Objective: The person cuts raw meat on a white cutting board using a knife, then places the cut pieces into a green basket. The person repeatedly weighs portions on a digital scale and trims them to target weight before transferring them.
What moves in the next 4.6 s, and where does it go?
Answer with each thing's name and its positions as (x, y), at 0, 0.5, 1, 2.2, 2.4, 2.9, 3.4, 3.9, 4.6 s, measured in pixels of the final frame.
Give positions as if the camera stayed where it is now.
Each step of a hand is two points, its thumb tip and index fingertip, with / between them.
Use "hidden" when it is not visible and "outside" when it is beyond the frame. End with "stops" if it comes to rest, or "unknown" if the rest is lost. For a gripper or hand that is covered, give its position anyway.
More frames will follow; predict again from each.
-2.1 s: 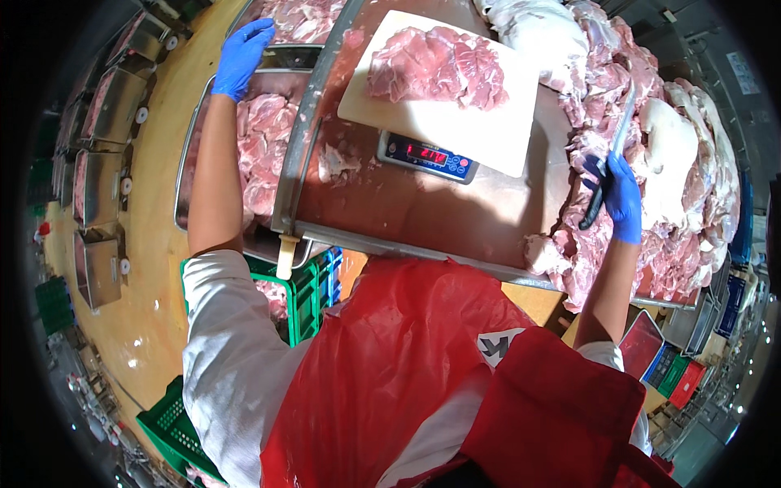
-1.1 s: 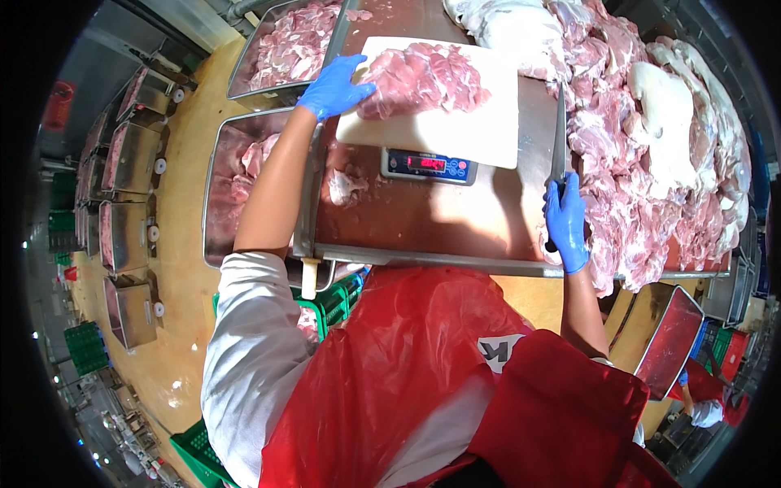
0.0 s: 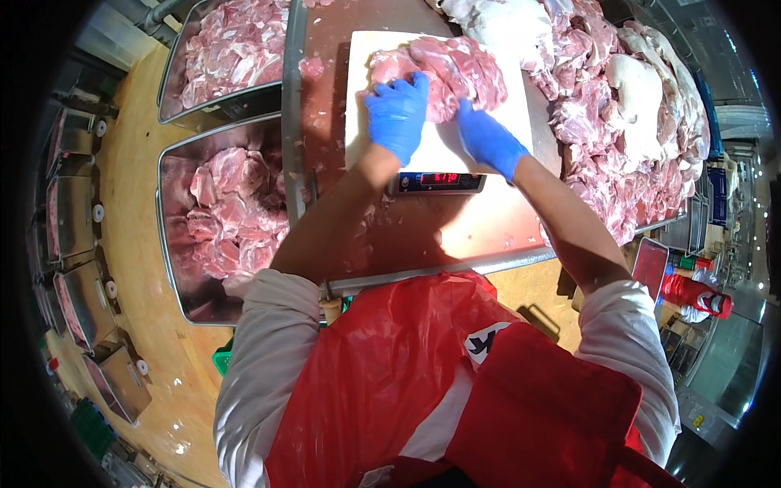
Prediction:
black-handled butcher knife: (459, 100) (460, 137) (434, 186) (553, 227) (545, 227) (603, 204) (569, 213) (521, 216) (569, 205)
honing steel with cream handle: (316, 213) (316, 213) (316, 213) (316, 213) (316, 213) (316, 213) (348, 263) (455, 256) (530, 279)
flat slab of raw pork: (430, 79) (450, 75) outside hidden hidden hidden hidden hidden hidden
oval cut of raw pork: (481, 73) (481, 73) (481, 73) outside outside hidden hidden hidden hidden
left hand: (405, 104)/(414, 76) (436, 98)/(429, 62) outside outside (250, 8)/(262, 15) (327, 273)/(292, 269) (358, 291)/(357, 294) (437, 303)/(436, 304) (473, 342)/(463, 343)
right hand: (467, 122)/(467, 113) (458, 159)/(466, 152) (455, 211)/(457, 215) (546, 233)/(542, 239) (540, 233)/(536, 238) (592, 221)/(594, 203) (561, 237)/(572, 215) (522, 240)/(527, 221) (547, 232)/(547, 216)

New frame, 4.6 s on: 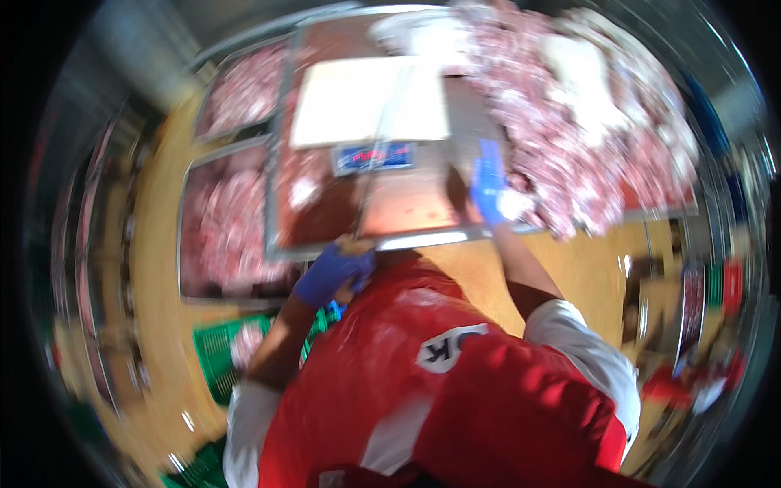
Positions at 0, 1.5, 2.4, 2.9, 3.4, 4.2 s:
black-handled butcher knife: (486, 152) (467, 250) (614, 125) (567, 110) (438, 153) (369, 217)
honing steel with cream handle: (376, 152) (443, 118) (424, 161) (404, 152) (380, 145) (375, 167)
left hand: (378, 274)/(370, 277) (366, 205)/(364, 201) (351, 220)/(346, 215) (302, 205)/(295, 195) (288, 213)/(284, 209) (346, 273)/(345, 274)
right hand: (470, 183)/(468, 169) (484, 255)/(483, 244) (564, 153)/(566, 148) (508, 130)/(498, 142) (452, 177)/(447, 173) (414, 167)/(415, 147)

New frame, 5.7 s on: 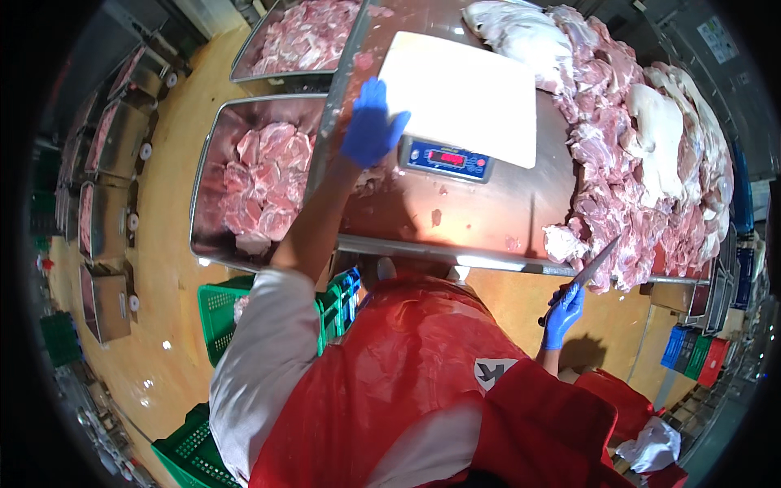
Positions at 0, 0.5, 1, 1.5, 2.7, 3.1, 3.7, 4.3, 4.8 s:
black-handled butcher knife: (583, 278) (632, 292) (641, 277) (590, 258) (616, 248) (584, 258) (603, 260) (576, 231) (585, 221)
large raw pork leg: (598, 226) (598, 226) (598, 226) (598, 226) (579, 224) (579, 200) (579, 214) (532, 204) (517, 214)
left hand: (404, 119)/(379, 88) (553, 122)/(546, 97) (549, 121)/(542, 105) (545, 232)/(542, 201) (557, 252)/(546, 203) (561, 224)/(571, 179) (566, 162)/(583, 143) (553, 131)/(573, 118) (505, 201)/(490, 187)
right hand: (576, 286)/(563, 292) (625, 296)/(614, 296) (639, 277)/(629, 280) (589, 256)/(579, 257) (611, 253)/(602, 260) (586, 256)/(579, 261) (603, 259)/(595, 268) (577, 235)/(570, 246) (588, 231)/(588, 233)

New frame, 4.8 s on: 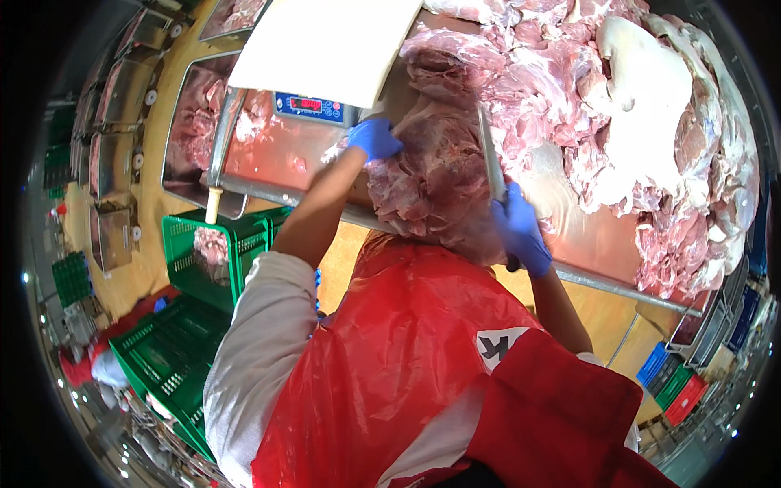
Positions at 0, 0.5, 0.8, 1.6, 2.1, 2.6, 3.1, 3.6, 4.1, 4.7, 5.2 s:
black-handled butcher knife: (495, 183) (425, 134) (437, 168) (467, 230) (490, 263) (527, 193) (553, 240) (528, 235) (501, 171) (507, 142) (438, 143)
large raw pork leg: (439, 165) (461, 181) (472, 181) (464, 185) (471, 155) (471, 155) (471, 155) (473, 172) (459, 152) (441, 132) (459, 125)
long meaty pork bone: hidden (410, 200) (411, 211) (409, 230) (405, 243) (249, 18) hidden hidden hidden hidden hidden
left hand: (399, 146)/(388, 131) (414, 152)/(406, 149) (418, 172)/(411, 171) (390, 234)/(381, 232) (357, 235)/(348, 231) outside (378, 72)/(394, 54) (441, 158)/(441, 123) (425, 152)/(424, 116) (400, 196)/(413, 147) (434, 202)/(411, 151)
right hand: (497, 197)/(500, 200) (431, 152)/(433, 143) (435, 189)/(441, 180) (475, 241)/(469, 229) (492, 267)/(495, 265) (522, 198)/(521, 200) (547, 247)/(539, 246) (526, 240)/(516, 240) (498, 186)/(483, 181) (513, 157)/(513, 157) (461, 157)/(461, 152)

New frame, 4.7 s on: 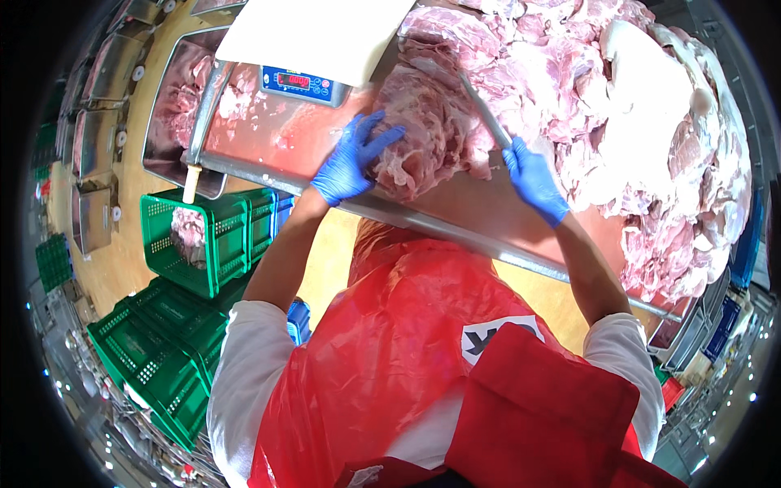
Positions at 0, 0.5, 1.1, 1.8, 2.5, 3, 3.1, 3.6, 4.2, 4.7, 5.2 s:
black-handled butcher knife: (498, 132) (425, 128) (467, 180) (395, 117) (397, 142) (417, 181) (389, 168) (368, 167) (353, 34) (394, 31) (361, 19)
large raw pork leg: (430, 116) (452, 110) (445, 125) (443, 79) stops
round chunk of raw pork: (409, 152) (410, 157) (404, 151) (354, 149) (329, 149) (312, 150) (319, 148) (332, 165) (305, 39) (292, 2) outside
left hand: (381, 179)/(399, 129) (417, 188)/(396, 133) (384, 163)/(388, 115) (376, 154)/(376, 131) (344, 172)/(352, 158) (283, 136)/(283, 111) (284, 136)/(292, 112) (286, 179)/(313, 125) (268, 26)/outside outside (292, 3)/outside
right hand: (503, 147)/(503, 148) (449, 144)/(449, 138) (478, 195)/(477, 189) (407, 132)/(409, 127) (414, 164)/(419, 159) (419, 194)/(420, 197) (391, 182)/(387, 187) (359, 181)/(356, 179) (348, 36)/(345, 29) (382, 33)/(376, 40) (359, 25)/(355, 31)

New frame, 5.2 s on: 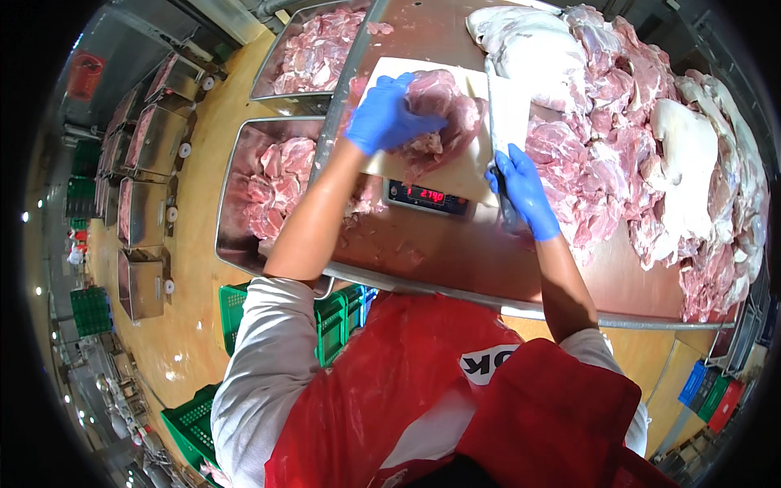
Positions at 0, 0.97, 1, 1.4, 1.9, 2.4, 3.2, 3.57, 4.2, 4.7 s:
black-handled butcher knife: (497, 144) (455, 93) (454, 92) (419, 101) (445, 123) (467, 178) (533, 184) (495, 98) (473, 186) (475, 95)
round chunk of raw pork: (437, 116) (417, 117) (418, 116) (426, 111) (413, 111) (413, 111) (413, 111) (430, 109) (417, 127) (431, 116)
small pork trimming: hidden hidden hidden hidden (332, 118) (291, 156) hidden hidden hidden hidden
left hand: (435, 124)/(419, 84) (408, 100)/(412, 87) (409, 100)/(413, 87) (411, 97)/(413, 83) (337, 118)/(332, 114) (289, 149)/(288, 142) (320, 25)/(322, 6) (448, 135)/(439, 59) (390, 89)/(418, 91) (423, 144)/(408, 96)
right hand: (497, 150)/(492, 155) (451, 96)/(451, 107) (448, 95)/(449, 105) (416, 115)/(428, 117) (448, 146)/(456, 141) (477, 200)/(483, 193) (528, 187)/(525, 198) (490, 89)/(485, 96) (479, 175)/(470, 173) (472, 99)/(463, 101)

